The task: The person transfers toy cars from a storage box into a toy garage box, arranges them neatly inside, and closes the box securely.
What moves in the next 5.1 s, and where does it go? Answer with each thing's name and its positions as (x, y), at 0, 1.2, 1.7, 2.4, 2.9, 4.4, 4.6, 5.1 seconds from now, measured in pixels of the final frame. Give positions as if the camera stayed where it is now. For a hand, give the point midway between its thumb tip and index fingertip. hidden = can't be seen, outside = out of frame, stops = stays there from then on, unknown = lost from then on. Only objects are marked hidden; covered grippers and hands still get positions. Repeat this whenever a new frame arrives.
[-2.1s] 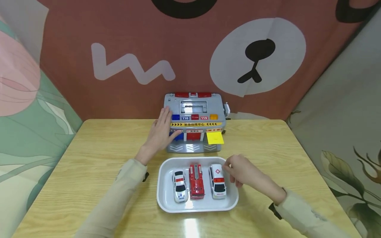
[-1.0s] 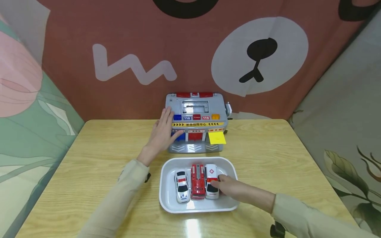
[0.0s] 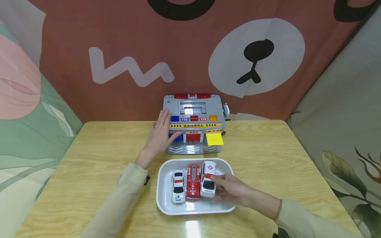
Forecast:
white toy ambulance: (208, 179) (237, 163) (240, 150) (228, 148) (215, 150) (209, 146) stops
right hand: (212, 179) (244, 168) (246, 156) (235, 154) (222, 153) (215, 148) (216, 148) (222, 137)

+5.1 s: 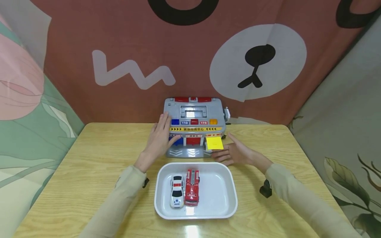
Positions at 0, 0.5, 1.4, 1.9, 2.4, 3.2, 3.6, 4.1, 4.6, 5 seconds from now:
right hand: (222, 141) (224, 137) (226, 137) (230, 139) (223, 126) (210, 130) (209, 131) (208, 130) stops

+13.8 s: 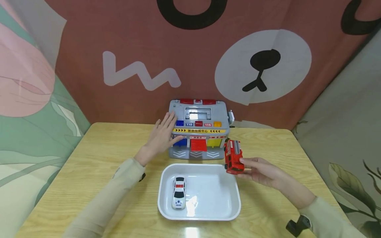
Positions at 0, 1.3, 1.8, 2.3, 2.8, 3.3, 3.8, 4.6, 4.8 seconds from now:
red toy fire truck: (233, 156) (225, 153) (213, 154) (202, 157) (197, 157) (197, 156) stops
right hand: (240, 161) (230, 160) (217, 161) (208, 161) (202, 157) (203, 157) (203, 156) (204, 154) (206, 153)

